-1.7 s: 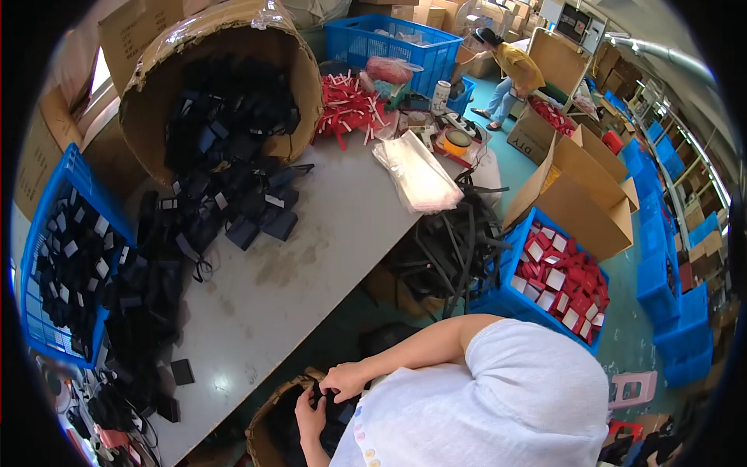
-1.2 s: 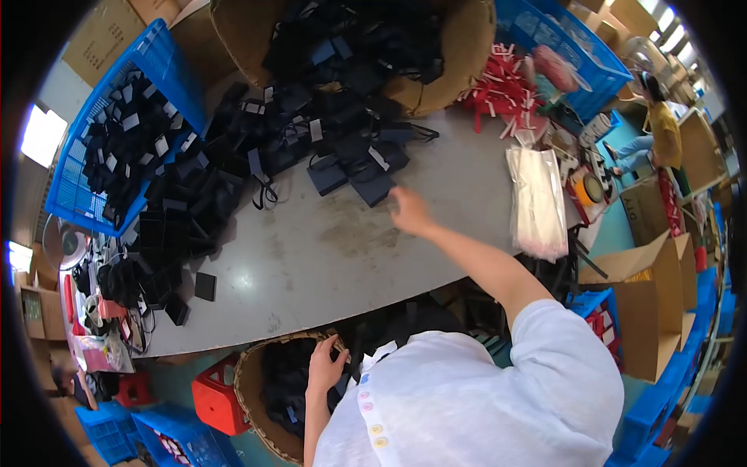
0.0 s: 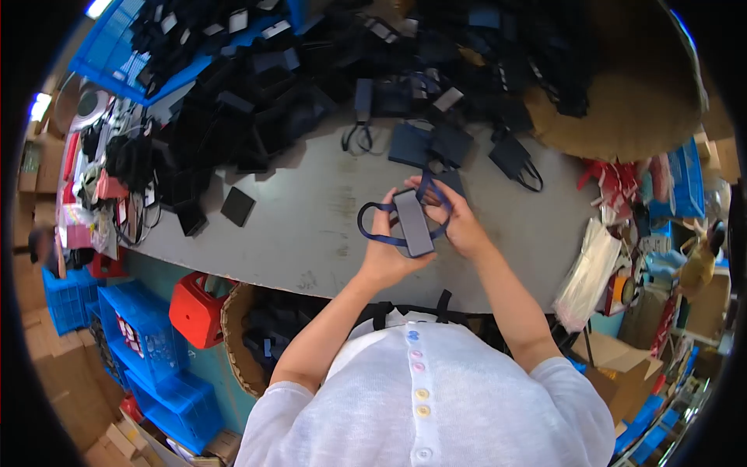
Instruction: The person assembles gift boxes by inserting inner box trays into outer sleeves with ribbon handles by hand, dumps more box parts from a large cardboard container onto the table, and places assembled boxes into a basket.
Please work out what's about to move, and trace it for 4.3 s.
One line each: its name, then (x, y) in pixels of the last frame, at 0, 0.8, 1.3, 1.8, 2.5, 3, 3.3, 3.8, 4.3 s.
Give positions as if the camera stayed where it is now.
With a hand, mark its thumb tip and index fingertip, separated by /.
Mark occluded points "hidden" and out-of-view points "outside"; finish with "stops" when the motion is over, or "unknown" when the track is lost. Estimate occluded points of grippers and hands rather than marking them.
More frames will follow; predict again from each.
navy sleeve with ribbon handles: (414, 222) (430, 184) (440, 201) (443, 217) (441, 230) (312, 300) hidden hidden hidden
black inner box tray: hidden hidden (333, 217) (348, 203) (406, 234) hidden hidden hidden hidden
navy sleeve with ribbon handles: (449, 184) (449, 184) (449, 184) (449, 184) (449, 184) (449, 186) (411, 203) (420, 225) (429, 217)
left hand: (434, 255)/(398, 192) (286, 159)/(279, 132) (314, 231)/(323, 209) (350, 229)/(338, 180) (401, 259)/(406, 204) (319, 297)/(319, 285) (379, 270)/(360, 234) (434, 258)/(411, 200) (443, 251)/(417, 186)
right hand: (428, 212)/(419, 179) (430, 149)/(410, 164) (450, 170)/(434, 181) (457, 185)/(450, 195) (450, 201)/(447, 207) (406, 230)/(419, 184) (411, 232)/(432, 169) (427, 211)/(420, 186) (454, 197)/(449, 179)

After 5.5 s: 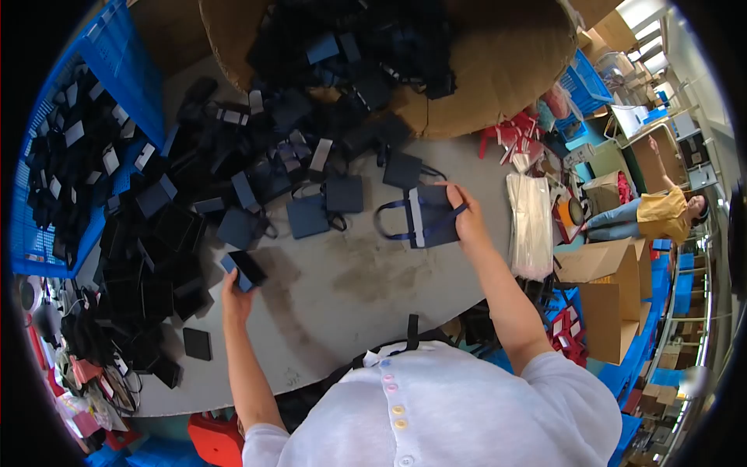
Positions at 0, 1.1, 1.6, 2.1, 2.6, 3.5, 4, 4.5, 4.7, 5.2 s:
navy sleeve with ribbon handles: (432, 216) (455, 262) (442, 271) (325, 370) hidden hidden hidden hidden hidden hidden
black inner box tray: (244, 270) (425, 281) (423, 290) hidden hidden hidden hidden hidden hidden hidden
navy sleeve with ribbon handles: (403, 170) (403, 170) (403, 170) (403, 170) (393, 197) (363, 280) (380, 234) (383, 248) (376, 256) (379, 258)
black inner box tray: hidden hidden hidden hidden hidden hidden hidden (234, 263) (246, 284) (237, 271)
left hand: (236, 270)/(241, 256) (426, 314)/(427, 247) (416, 316)/(423, 257) (318, 364)/(311, 350) unknown
right hand: (453, 186)/(440, 187) (480, 242)/(472, 236) (464, 239)/(454, 241) (367, 304)/(348, 270) unknown

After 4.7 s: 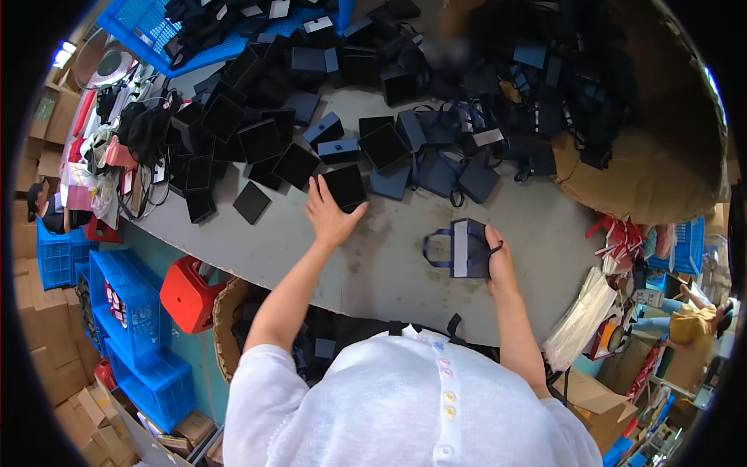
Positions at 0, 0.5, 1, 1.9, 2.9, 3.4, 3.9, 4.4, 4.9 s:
navy sleeve with ribbon handles: (469, 249) (473, 252) (475, 256) (456, 269) hidden hidden hidden hidden hidden
black inner box tray: (344, 187) (343, 170) (341, 170) (427, 282) hidden hidden hidden hidden hidden
navy sleeve with ribbon handles: (477, 180) (477, 180) (477, 180) (477, 180) (468, 178) (440, 245) (448, 257) (474, 234) (466, 250)
black inner box tray: hidden hidden hidden (347, 182) (347, 182) (347, 182) (347, 182) (344, 180) (432, 250)
left hand: (362, 207)/(326, 172) (365, 181)/(318, 170) (368, 187)/(322, 174) (414, 309)/(434, 253) (320, 348)/(320, 323) (452, 270)/(436, 233) (465, 284)/(438, 224) (367, 198)/(327, 174) (418, 271)/(423, 215)
right hand: (492, 226)/(481, 225) (499, 236)/(491, 233) (505, 242)/(495, 241) (472, 247)/(465, 249) (468, 206)/(484, 167) (440, 283)/(468, 216) (500, 222)/(498, 216) (501, 210)/(481, 209) (483, 223)/(472, 224)

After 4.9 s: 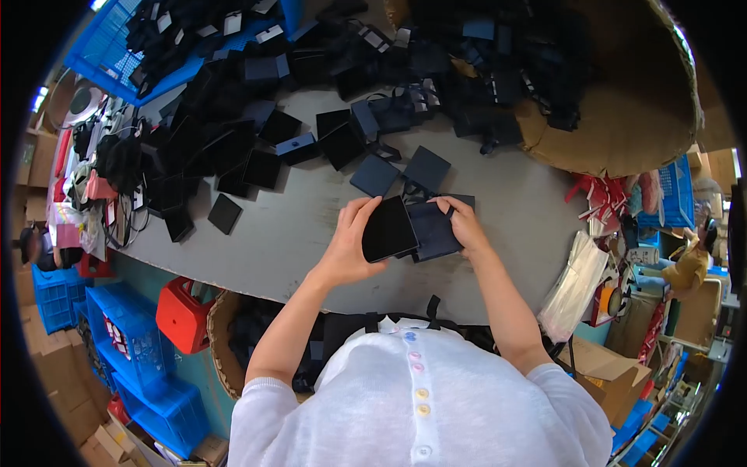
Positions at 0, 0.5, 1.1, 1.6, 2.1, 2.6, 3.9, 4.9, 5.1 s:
navy sleeve with ribbon handles: (434, 229) (394, 270) hidden hidden hidden hidden hidden hidden hidden
navy sleeve with ribbon handles: (462, 204) (462, 204) (402, 261) (406, 259) (452, 218) (487, 230) hidden hidden hidden
black inner box tray: (342, 144) (342, 144) (342, 144) (342, 144) (342, 135) (430, 214) hidden hidden hidden
navy sleeve with ribbon handles: (426, 169) (426, 169) (426, 169) (426, 169) (426, 169) (426, 169) (414, 172) (445, 214) (462, 210)
left hand: (381, 254)/(375, 196) (396, 275)/(383, 231) (411, 290)/(380, 243) (429, 278)/(387, 222) (345, 172)/(330, 129) (398, 239)/(402, 171) (339, 319)/(332, 292) (413, 234)/(394, 178) (382, 194)/(365, 147)
right hand: (445, 198)/(435, 202) (402, 250)/(402, 245) (413, 283)/(410, 217) (441, 210)/(439, 205) (463, 194)/(447, 203) (480, 191)/(472, 195) (427, 190)/(416, 153) (455, 191)/(434, 198) (479, 186)/(458, 190)

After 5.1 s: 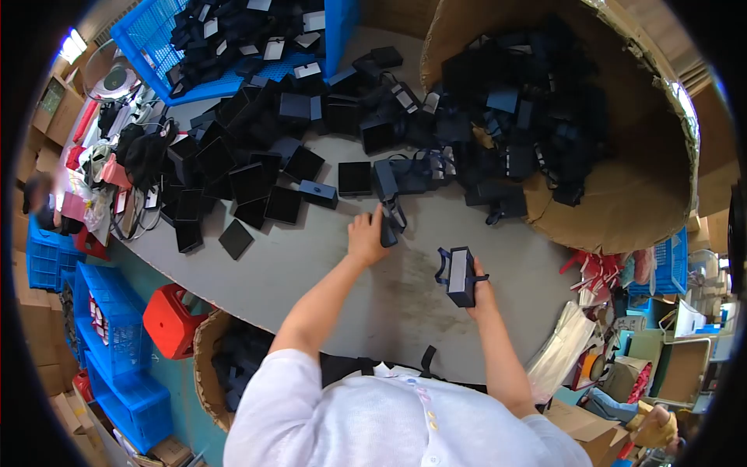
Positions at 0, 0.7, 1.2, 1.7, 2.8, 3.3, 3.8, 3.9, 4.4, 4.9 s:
navy sleeve with ribbon handles: (461, 277) (449, 284) (431, 300) (309, 351) hidden hidden hidden hidden hidden hidden
navy and black inner box tray: (386, 228) (362, 263) (397, 303) hidden hidden hidden hidden hidden hidden hidden
navy sleeve with ribbon handles: hidden (482, 191) (482, 191) (482, 191) (399, 296) (432, 271) (437, 283) (436, 282) (427, 286) (406, 304)
navy and black inner box tray: (317, 194) (317, 194) (317, 194) (317, 194) (317, 194) (317, 194) (342, 275) (335, 284) (367, 282) (369, 318)
left hand: (389, 251)/(380, 205) (363, 292)/(363, 246) (397, 329)/(405, 277) (312, 340)/(310, 333) (415, 329)/(391, 272) (367, 273)/(360, 231) (330, 268)/(324, 256) (323, 282)/(319, 260) (365, 307)/(360, 256) (363, 336)/(367, 289)
right hand: (480, 256)/(461, 258) (467, 263)/(458, 269) (443, 276)/(439, 277) (442, 252)/(443, 222) (415, 289)/(409, 273) (425, 255)/(404, 264) (444, 255)/(432, 260) (443, 256)/(434, 258) (438, 266)/(437, 265) (409, 278)/(409, 280)

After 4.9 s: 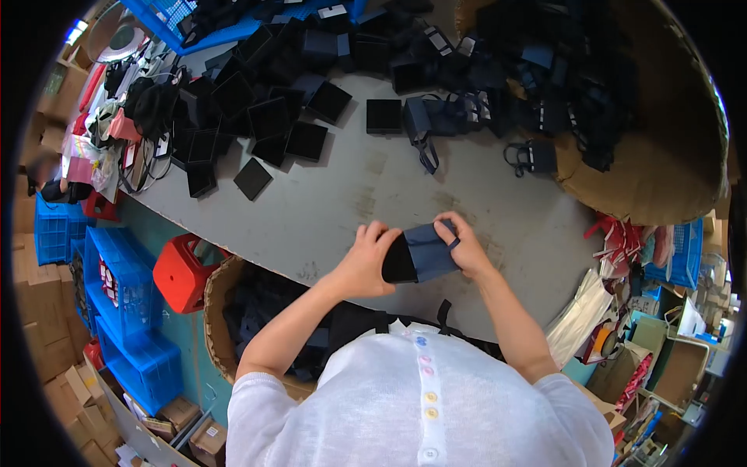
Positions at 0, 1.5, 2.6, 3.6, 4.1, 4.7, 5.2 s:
navy sleeve with ribbon handles: (417, 119) (403, 227) (476, 210) hidden hidden hidden hidden
navy sleeve with ribbon handles: (445, 116) (445, 116) (445, 116) (445, 116) (398, 195) (420, 215) (450, 207)
black inner box tray: (306, 140) (306, 140) (306, 140) (306, 140) (306, 140) (306, 140) (326, 157)
left hand: (391, 279)/(398, 227) (432, 258)/(376, 196) (393, 150)/(384, 108) (316, 292)/(314, 273) (414, 243)/(388, 195) (404, 227)/(383, 167) (324, 178)/(322, 136)
right hand: (443, 219)/(441, 221) (426, 230)/(428, 214) (503, 176)/(494, 180) (427, 170)/(411, 131) (416, 216)/(407, 150) (438, 181)/(421, 190) (466, 179)/(454, 186)

